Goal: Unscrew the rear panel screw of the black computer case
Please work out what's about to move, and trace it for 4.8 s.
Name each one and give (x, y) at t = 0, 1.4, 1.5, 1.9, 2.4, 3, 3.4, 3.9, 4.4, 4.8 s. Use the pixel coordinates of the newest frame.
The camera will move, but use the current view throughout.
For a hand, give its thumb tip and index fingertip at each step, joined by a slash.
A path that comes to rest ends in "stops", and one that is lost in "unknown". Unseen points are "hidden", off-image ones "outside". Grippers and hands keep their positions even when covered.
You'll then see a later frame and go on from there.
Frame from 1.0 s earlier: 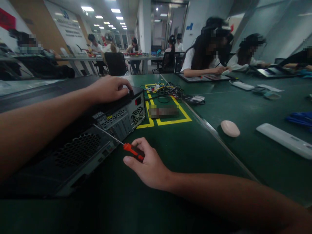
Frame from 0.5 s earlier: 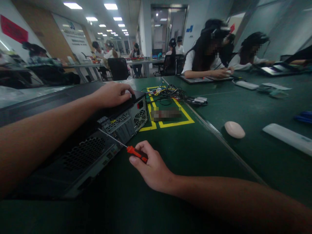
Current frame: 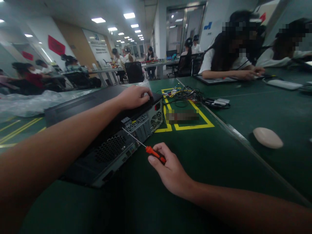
right hand: (149, 157)/(151, 155) (148, 158)/(149, 156) (148, 158)/(149, 156) (150, 153)/(148, 158) (149, 158)/(150, 155) (149, 157)/(149, 156) (150, 154)/(147, 159) (149, 158)/(150, 154) (148, 157)/(148, 155) (149, 153)/(147, 162)

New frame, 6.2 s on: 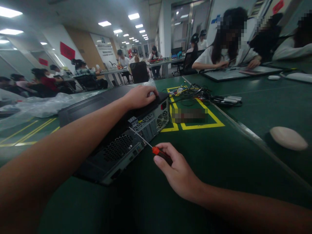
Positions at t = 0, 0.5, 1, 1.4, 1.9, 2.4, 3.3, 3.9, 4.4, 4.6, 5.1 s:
right hand: (153, 156)/(153, 153) (153, 160)/(157, 154) (152, 161)/(156, 155) (152, 158)/(155, 156) (149, 163)/(157, 154) (152, 159)/(157, 155) (153, 155)/(154, 157) (152, 159)/(157, 154) (152, 158)/(157, 154) (152, 158)/(157, 155) (155, 152)/(156, 161)

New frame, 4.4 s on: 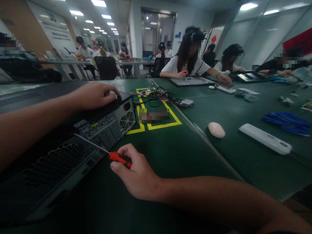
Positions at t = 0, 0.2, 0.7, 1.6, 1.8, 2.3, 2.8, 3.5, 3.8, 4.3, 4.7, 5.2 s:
right hand: (109, 165)/(116, 159) (108, 165)/(116, 160) (112, 158)/(114, 167) (106, 167)/(114, 159) (105, 168)/(114, 159) (109, 158)/(112, 168) (107, 168)/(115, 159) (108, 163)/(112, 160) (110, 158)/(109, 162) (108, 165)/(114, 159) stops

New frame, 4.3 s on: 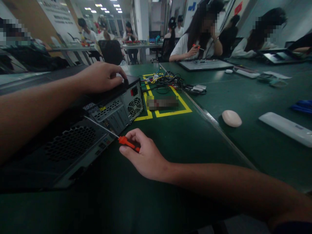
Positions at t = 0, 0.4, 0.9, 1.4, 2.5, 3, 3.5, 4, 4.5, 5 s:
right hand: (118, 148)/(124, 143) (119, 147)/(124, 143) (118, 147)/(123, 144) (119, 143)/(120, 146) (117, 149)/(125, 143) (119, 142)/(121, 144) (118, 149)/(126, 144) (118, 148)/(125, 144) (118, 147)/(124, 144) (121, 141)/(122, 148)

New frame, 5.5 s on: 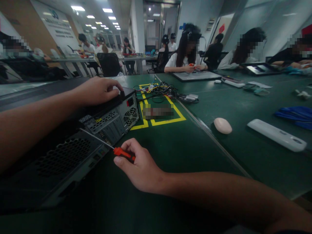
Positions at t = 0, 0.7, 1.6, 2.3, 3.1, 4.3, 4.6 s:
right hand: (112, 160)/(121, 154) (112, 158)/(120, 155) (111, 161)/(119, 155) (112, 159)/(119, 155) (113, 155)/(115, 157) (111, 160)/(119, 155) (112, 158)/(118, 155)

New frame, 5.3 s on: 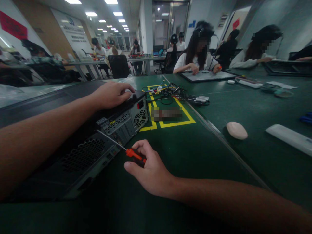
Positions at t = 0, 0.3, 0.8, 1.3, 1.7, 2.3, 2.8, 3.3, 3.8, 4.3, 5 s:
left hand: (131, 94)/(133, 93) (139, 99)/(140, 91) (139, 102)/(145, 93) (139, 100)/(146, 93) (141, 100)/(147, 92) unknown
right hand: (123, 165)/(130, 153) (127, 161)/(132, 155) (127, 158)/(129, 156) (128, 162)/(133, 153) (129, 157)/(133, 153) (127, 156)/(132, 152) (129, 156)/(134, 151) (128, 155)/(133, 151) (128, 154)/(131, 154) (127, 161)/(133, 152) (128, 157)/(132, 153)

